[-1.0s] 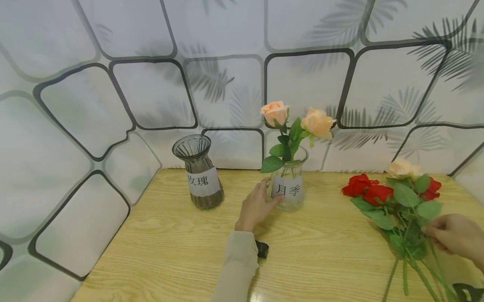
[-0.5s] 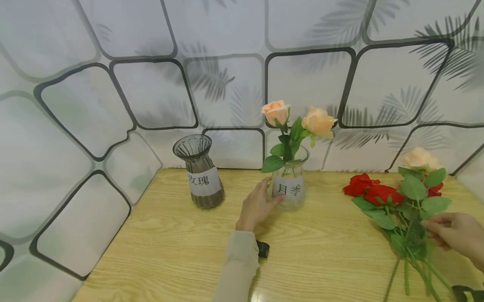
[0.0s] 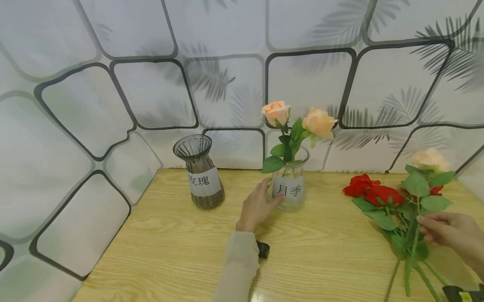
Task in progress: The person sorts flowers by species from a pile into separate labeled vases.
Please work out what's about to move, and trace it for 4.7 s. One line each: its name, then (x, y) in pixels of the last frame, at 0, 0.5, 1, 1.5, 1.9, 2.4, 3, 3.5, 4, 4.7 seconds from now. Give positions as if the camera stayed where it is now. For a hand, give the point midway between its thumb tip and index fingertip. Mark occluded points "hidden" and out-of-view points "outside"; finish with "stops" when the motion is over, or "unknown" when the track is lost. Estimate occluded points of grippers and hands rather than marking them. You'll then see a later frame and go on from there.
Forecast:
peach rose with leafy stem: (420, 200) (420, 194) (421, 189) (424, 186) (421, 184) (422, 179) (419, 175) (416, 170) (413, 162) (407, 152)
right hand: (416, 219) (406, 213) (400, 206) (398, 197) (393, 193) (385, 187) (383, 175) (379, 168) (370, 160) (358, 152)

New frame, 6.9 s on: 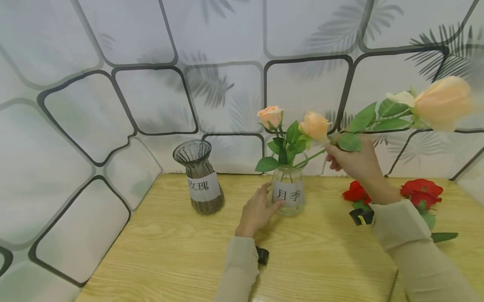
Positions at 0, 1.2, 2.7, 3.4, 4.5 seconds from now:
peach rose with leafy stem: (378, 124) (342, 138) (321, 149) stops
left hand: (277, 191) (276, 191) (265, 192) (216, 195) (193, 190)
right hand: (324, 146) (304, 162) (337, 172) (375, 194) (406, 217)

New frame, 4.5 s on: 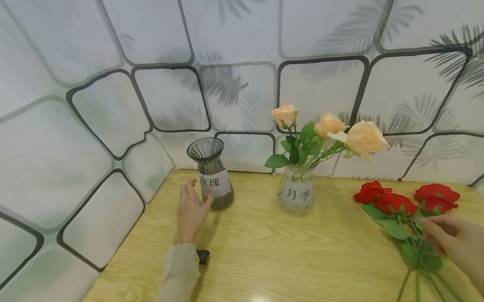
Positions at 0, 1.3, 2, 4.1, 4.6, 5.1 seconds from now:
dark red rose with stem: (420, 228) (420, 228) (425, 228) hidden hidden (441, 221)
right hand: (419, 222) (432, 229) (428, 228) unknown

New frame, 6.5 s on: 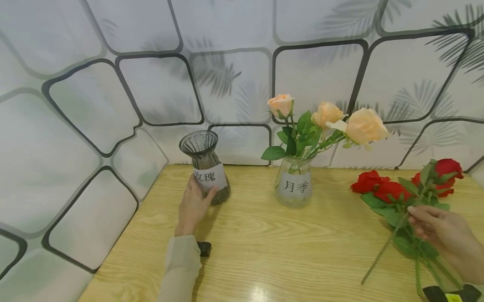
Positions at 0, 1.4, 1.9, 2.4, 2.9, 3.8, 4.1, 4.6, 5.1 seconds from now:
dark red rose with stem: (414, 204) (387, 200) (374, 195) (359, 189) (348, 186) (327, 186) (324, 184) (315, 178) (310, 174)
right hand: (407, 209) (372, 207) (357, 203) (343, 192) (330, 188) (312, 185) (307, 184) (298, 181) (296, 177)

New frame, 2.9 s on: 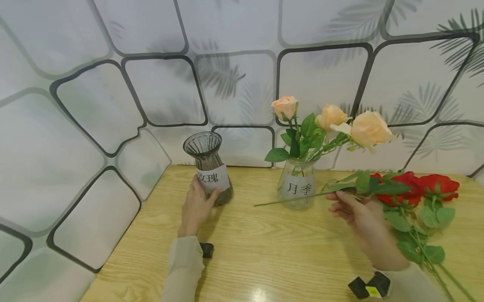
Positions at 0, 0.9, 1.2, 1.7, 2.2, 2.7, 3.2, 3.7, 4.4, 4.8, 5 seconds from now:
dark red rose with stem: (352, 189) (331, 188) (327, 186) (319, 180) (314, 176) (308, 170) (303, 157) (295, 142) (266, 126) (256, 123) (250, 121)
right hand: (334, 190) (316, 187) (311, 186) (302, 183) (300, 179) (294, 171) (288, 154) (285, 134) (256, 123) (246, 131) (242, 129)

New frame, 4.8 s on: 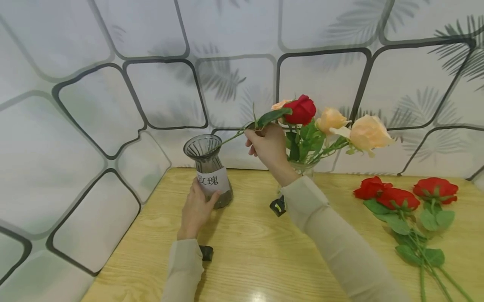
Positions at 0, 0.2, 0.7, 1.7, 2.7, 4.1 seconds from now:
dark red rose with stem: (256, 126) (250, 123) (242, 122) (221, 137) stops
right hand: (247, 134) (242, 132) (235, 138) (226, 143) (300, 176) (410, 205)

